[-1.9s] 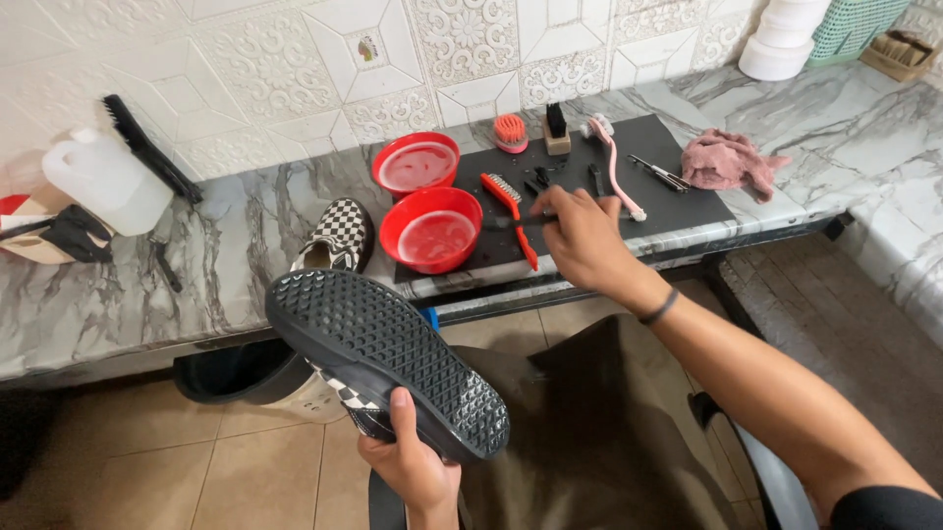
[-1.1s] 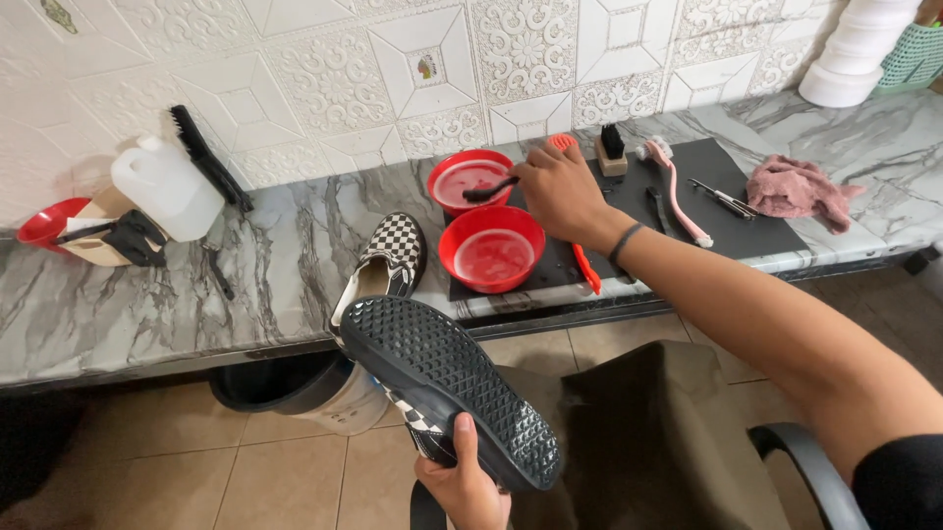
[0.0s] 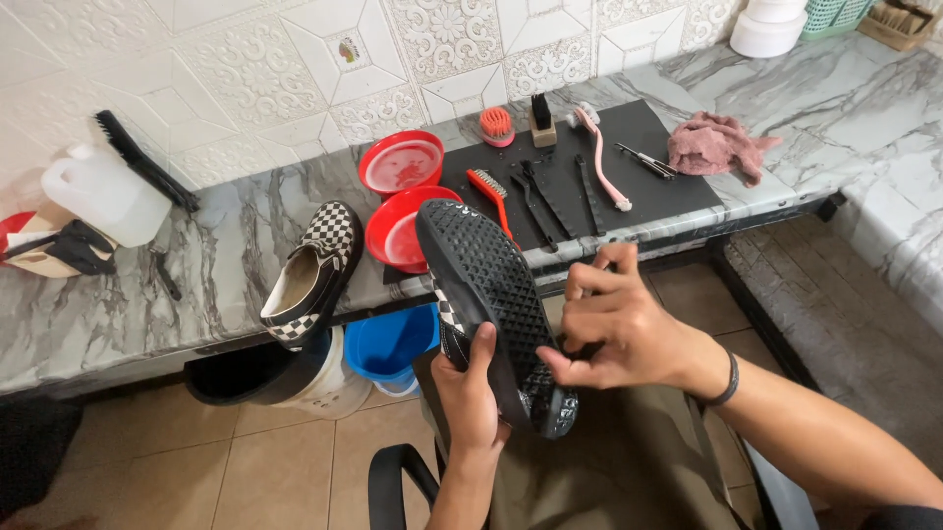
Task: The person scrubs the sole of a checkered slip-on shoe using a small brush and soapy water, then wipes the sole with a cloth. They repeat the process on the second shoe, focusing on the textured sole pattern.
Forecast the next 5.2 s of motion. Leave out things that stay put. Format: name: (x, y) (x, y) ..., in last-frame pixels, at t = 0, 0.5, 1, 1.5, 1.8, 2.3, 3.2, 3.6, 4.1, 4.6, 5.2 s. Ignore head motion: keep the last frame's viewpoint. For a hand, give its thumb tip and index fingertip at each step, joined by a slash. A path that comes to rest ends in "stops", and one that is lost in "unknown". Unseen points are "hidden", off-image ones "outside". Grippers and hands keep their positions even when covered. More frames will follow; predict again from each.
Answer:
checkered slip-on shoe: (492, 315) (484, 317) (438, 320) (432, 317) (434, 318) (431, 328) (448, 326) (444, 340) (424, 355) (391, 361) (444, 360)
small black scrubbing brush: (578, 342) (563, 328) (580, 344) (576, 364) (585, 361) (574, 319) (571, 312) (567, 323) (540, 240) (459, 203) (530, 262)
left hand: (489, 325)/(494, 317) (479, 329)/(486, 320) (457, 348)/(454, 331) (449, 355)/(438, 333) (446, 354)/(439, 330) (455, 362)/(455, 345) (470, 364)/(454, 337) (453, 365)/(448, 343) (418, 391)/(420, 367) (430, 413)/(429, 401) (452, 404)/(432, 383)
right hand: (539, 339)/(594, 343) (530, 340)/(577, 345) (577, 318)/(614, 341) (572, 329)/(606, 352) (575, 331)/(612, 355) (564, 294)/(599, 318) (563, 290)/(597, 317) (557, 295)/(591, 321) (538, 226)/(549, 236) (483, 210)/(459, 202) (551, 260)/(535, 253)

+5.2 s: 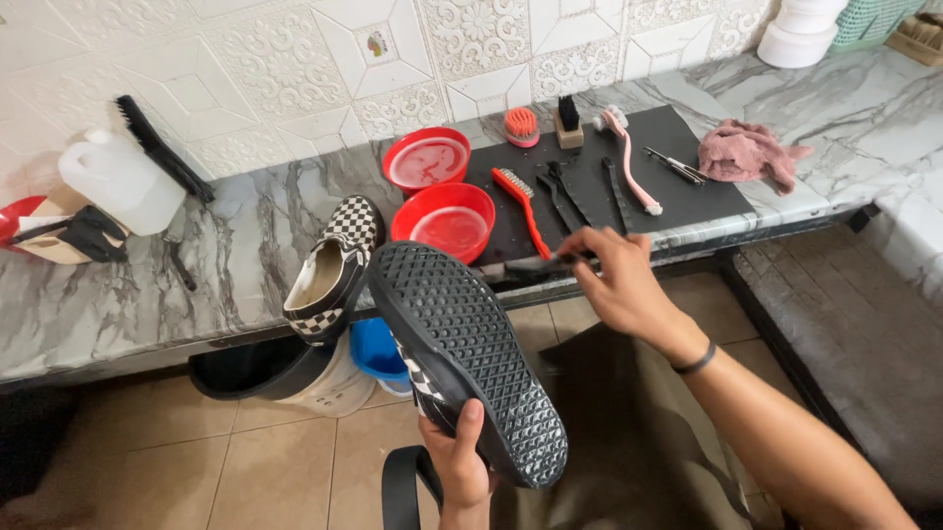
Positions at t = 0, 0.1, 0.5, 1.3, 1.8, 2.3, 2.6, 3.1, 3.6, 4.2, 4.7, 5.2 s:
checkered slip-on shoe: (464, 362) (474, 363) (516, 343) (502, 341) (517, 349) (517, 348) (514, 351) (473, 359) (432, 368) (439, 372) (467, 367) (534, 352)
small black scrubbing brush: (557, 265) (587, 288) (601, 355) (630, 301) (599, 367) (594, 384) (588, 367) (596, 258) (495, 148) (471, 164) (547, 261) (615, 345)
left hand: (473, 407)/(450, 385) (478, 402)/(460, 381) (522, 377)/(511, 361) (511, 377)/(487, 347) (516, 372)/(509, 348) (515, 369)/(502, 354) (508, 371)/(504, 359) (464, 378)/(458, 359) (433, 395)/(422, 387) (441, 401)/(424, 405) (465, 395)/(453, 388) (529, 382)/(521, 367)
right hand: (579, 264)/(562, 256) (600, 287)/(587, 284) (594, 327)/(631, 354) (611, 294)/(645, 319) (586, 332)/(626, 355) (559, 370)/(610, 379) (553, 356)/(604, 367) (569, 243)/(602, 265) (515, 157)/(496, 145) (484, 167)/(467, 160) (573, 257)/(551, 250) (608, 345)/(613, 343)

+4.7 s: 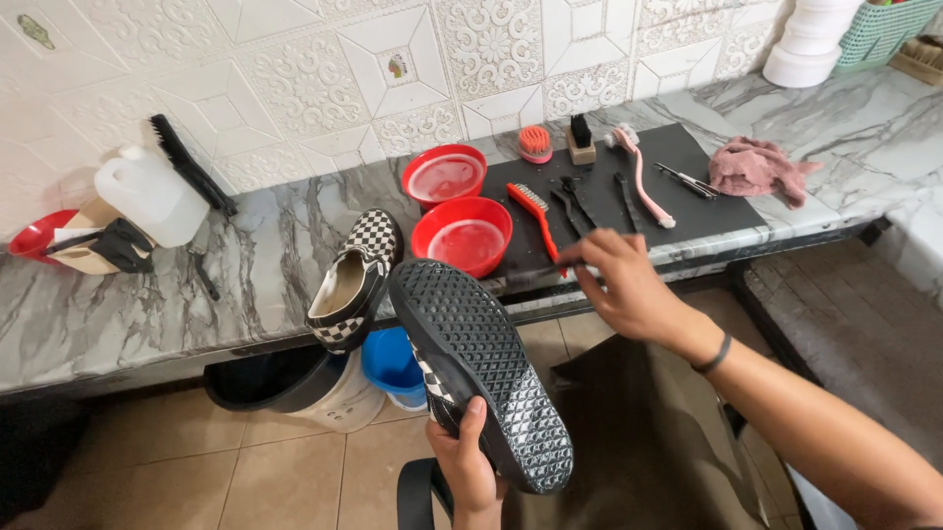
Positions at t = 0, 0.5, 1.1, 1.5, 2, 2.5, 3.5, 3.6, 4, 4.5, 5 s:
checkered slip-on shoe: (479, 374) (545, 358) (536, 369) (541, 358) (540, 365) (526, 366) (550, 380) (552, 377) (560, 376) (532, 364) (512, 358)
small black scrubbing brush: (557, 269) (627, 349) (619, 327) (613, 339) (616, 316) (616, 321) (587, 352) (589, 308) (590, 313) (608, 313) (594, 360)
left hand: (477, 402)/(464, 395) (541, 387)/(533, 374) (531, 390)/(525, 372) (547, 390)/(546, 377) (545, 387)/(545, 382) (533, 391)/(531, 386) (534, 379)/(531, 365) (534, 380)/(534, 363) (542, 378)/(541, 378) (527, 380)/(524, 375) (510, 387)/(505, 372)
right hand: (583, 266)/(561, 259) (620, 348)/(625, 346) (606, 327)/(622, 329) (599, 344)/(606, 343) (609, 313)/(619, 314) (601, 323)/(610, 325) (547, 339)/(604, 343) (548, 303)/(604, 308) (544, 318)/(598, 325) (579, 304)/(619, 321) (583, 320)/(623, 343)

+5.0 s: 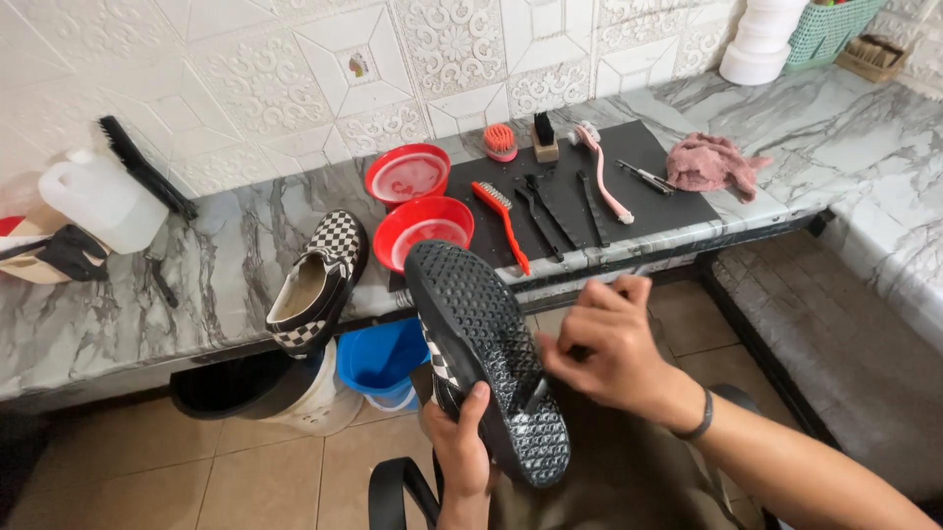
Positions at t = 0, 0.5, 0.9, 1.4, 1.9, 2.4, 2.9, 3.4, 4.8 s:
checkered slip-on shoe: (483, 362) (435, 386) (426, 393) (453, 399) (505, 397) (536, 405) (526, 408) (536, 402) (534, 403)
small black scrubbing brush: (560, 362) (514, 190) (460, 165) (467, 220) (598, 271) (551, 291) (516, 304) (528, 301) (542, 323)
left hand: (481, 391)/(477, 376) (437, 418)/(419, 416) (427, 430)/(407, 436) (444, 453)/(417, 421) (492, 422)/(474, 400) (513, 427)/(497, 417) (502, 421)/(493, 414) (512, 417)/(502, 415) (507, 416)/(499, 400)
right hand: (549, 322)/(588, 344) (528, 194)/(516, 190) (473, 171)/(461, 162) (486, 218)/(463, 212) (590, 272)/(598, 272) (527, 278)/(568, 299) (480, 313)/(526, 315) (490, 304)/(532, 306) (503, 316)/(551, 320)

